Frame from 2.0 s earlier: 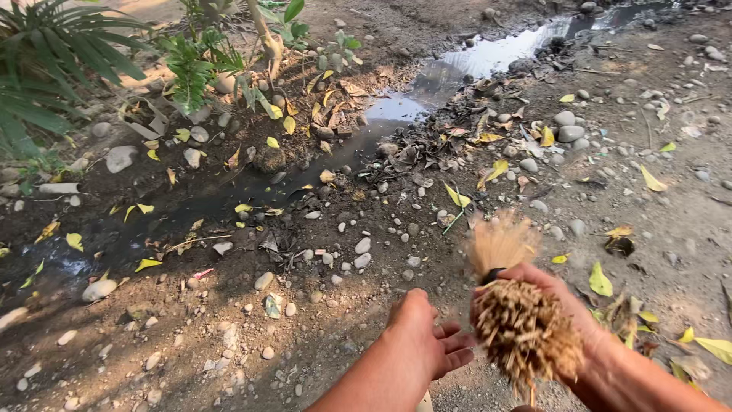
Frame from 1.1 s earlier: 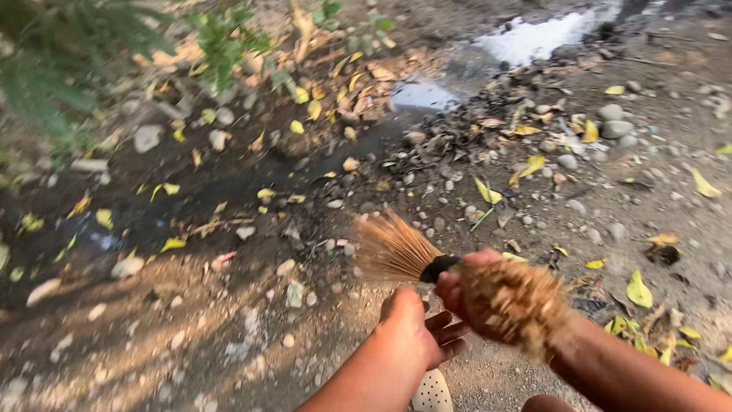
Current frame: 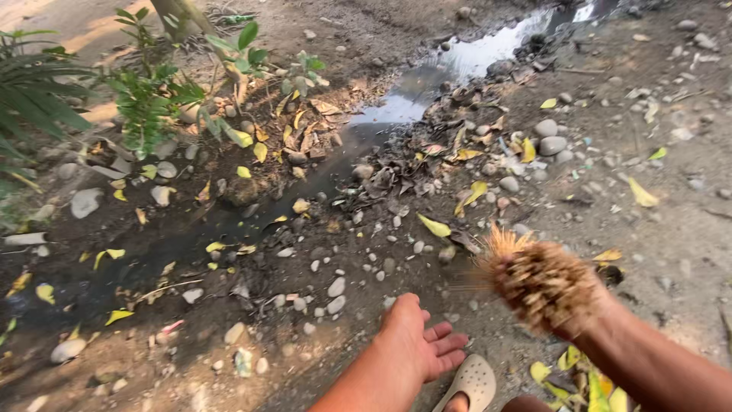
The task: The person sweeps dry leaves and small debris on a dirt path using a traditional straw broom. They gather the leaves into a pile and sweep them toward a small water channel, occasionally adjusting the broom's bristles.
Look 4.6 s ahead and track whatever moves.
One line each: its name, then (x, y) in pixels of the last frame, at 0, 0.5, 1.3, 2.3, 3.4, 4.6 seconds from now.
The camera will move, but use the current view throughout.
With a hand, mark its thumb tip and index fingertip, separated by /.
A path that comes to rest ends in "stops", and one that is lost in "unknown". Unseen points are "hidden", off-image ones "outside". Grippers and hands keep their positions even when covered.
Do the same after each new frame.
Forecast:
straw broom: (520, 269) (519, 243) (460, 218) (371, 189) (539, 187) (413, 123)
left hand: (413, 299)/(427, 317) (430, 270)/(443, 289) (362, 231)/(375, 250) (332, 222)/(343, 239) (450, 184)/(460, 207) (407, 158)/(418, 169)
right hand: (538, 247)/(525, 254) (539, 225)/(529, 232) (483, 210)/(475, 213) (368, 185)/(351, 199) (570, 176)/(568, 174) (428, 108)/(422, 117)

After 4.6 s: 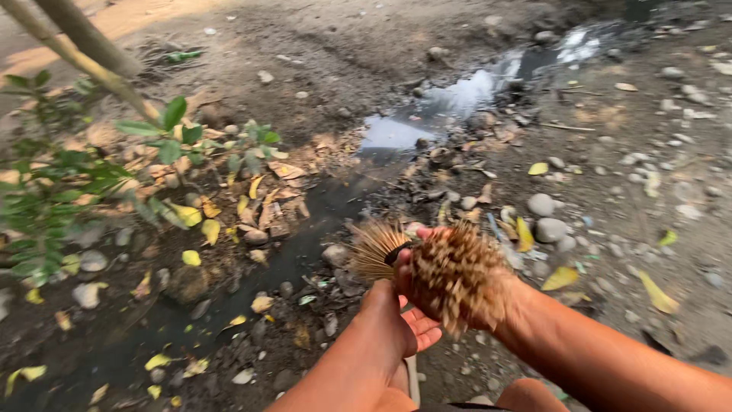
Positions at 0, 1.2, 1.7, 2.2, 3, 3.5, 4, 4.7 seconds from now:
straw broom: (406, 256) (456, 192) (478, 162) (535, 220) (569, 210) (615, 243) (607, 267) outside
golden yellow leaf: (524, 235) hidden (457, 214) (478, 229) (538, 271) (538, 271) (538, 271) hidden
long pale yellow leaf: (657, 293) (657, 293) hidden hidden hidden hidden hidden (709, 289)
left hand: (396, 284)/(410, 292) (400, 248)/(416, 267) (402, 248)/(416, 266) (408, 244)/(424, 266) (425, 243)/(435, 268) (422, 259)/(433, 285) (435, 258)/(444, 283) (528, 300)/(532, 330)
right hand: (426, 232)/(418, 250) (486, 164)/(466, 159) (499, 135)/(477, 128) (555, 176)/(528, 176) (575, 179)/(551, 180) (649, 205)/(624, 207) (623, 242)/(594, 241) outside

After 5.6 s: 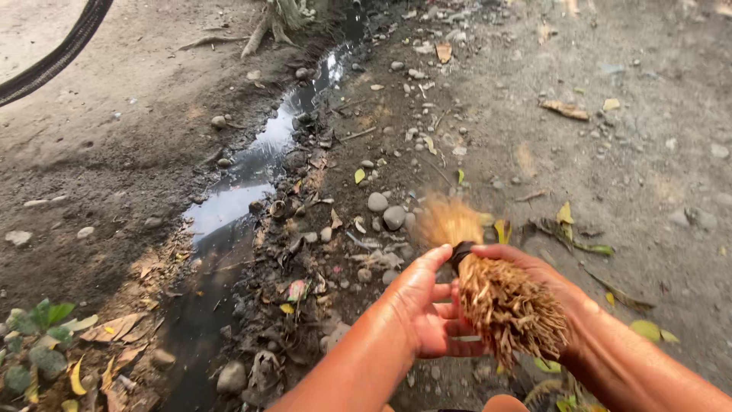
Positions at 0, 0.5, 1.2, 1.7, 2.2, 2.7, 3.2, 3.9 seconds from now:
straw broom: (469, 259) (373, 262) (282, 367) (355, 389) (332, 393) outside outside outside
long pale yellow leaf: (473, 229) (483, 242) stops
crumpled gray-brown leaf: (264, 375) (264, 375) (264, 375) (264, 375) (264, 375) (261, 367) (288, 390) (288, 390)
left hand: (447, 252)/(470, 288) (385, 229)/(404, 251) (319, 355)/(316, 366) outside outside outside outside outside
right hand: (481, 247)/(463, 279) (390, 224)/(376, 257) (388, 227)/(398, 245) (422, 249)/(428, 258) (409, 288)/(417, 293) (417, 301)/(421, 303) (395, 307)/(397, 310) (412, 310)/(413, 312)

